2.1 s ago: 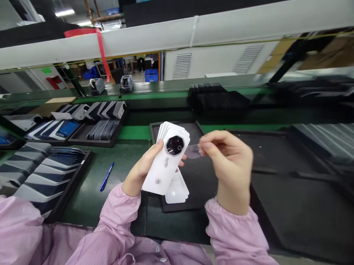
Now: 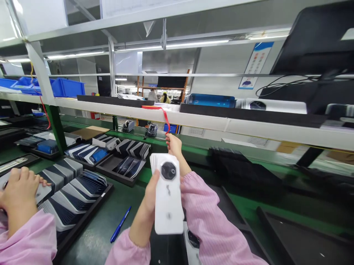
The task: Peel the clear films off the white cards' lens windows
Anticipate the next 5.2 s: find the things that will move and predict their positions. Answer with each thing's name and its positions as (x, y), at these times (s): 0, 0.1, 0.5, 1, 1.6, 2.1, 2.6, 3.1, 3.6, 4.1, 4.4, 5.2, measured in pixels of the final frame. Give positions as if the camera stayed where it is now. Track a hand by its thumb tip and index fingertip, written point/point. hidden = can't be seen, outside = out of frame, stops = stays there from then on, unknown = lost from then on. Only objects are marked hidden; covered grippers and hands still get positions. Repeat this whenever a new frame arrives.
stack of white cards with lens windows: (168, 192) (166, 178) (160, 138) (165, 141) (163, 140) (164, 138) (164, 139) (163, 141) (163, 141) (164, 141) (163, 143) (184, 190)
red sticker strip: (167, 120) (167, 119) (165, 119) (165, 117) (165, 116) (165, 117) (160, 113) stops
right hand: (167, 131)/(166, 136) (168, 131)/(167, 135) (174, 132)/(172, 133) (174, 132)/(171, 132) (173, 132)/(172, 133) (172, 129)/(170, 129) (175, 131)/(176, 132) (173, 128)/(172, 129) (173, 130)/(174, 131) (180, 133)/(182, 135) (178, 128)/(185, 128) (191, 181)/(189, 182)

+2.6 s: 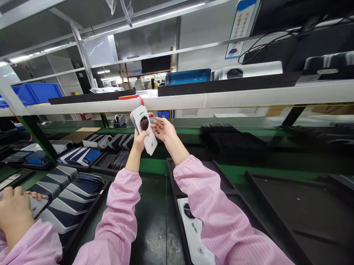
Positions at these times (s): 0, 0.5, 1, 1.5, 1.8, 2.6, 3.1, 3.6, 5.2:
stack of white cards with lens windows: (143, 130) (143, 131) (143, 132) (144, 132) (143, 133) (166, 175) (164, 174) (158, 173) (127, 175)
right hand: (157, 119)/(156, 119) (153, 116)/(152, 117) (153, 118)/(154, 119) (162, 120)/(164, 122) (157, 115)/(164, 114) (171, 166)/(171, 167) (168, 169)/(167, 170) (158, 167)/(171, 174) unknown

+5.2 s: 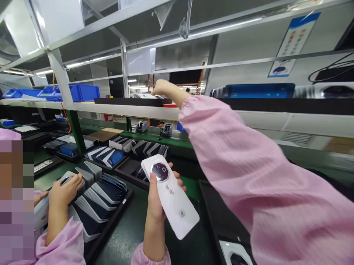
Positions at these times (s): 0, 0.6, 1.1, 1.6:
stack of white cards with lens windows: (169, 194) outside outside outside
left hand: (152, 164)/(169, 161) outside outside outside

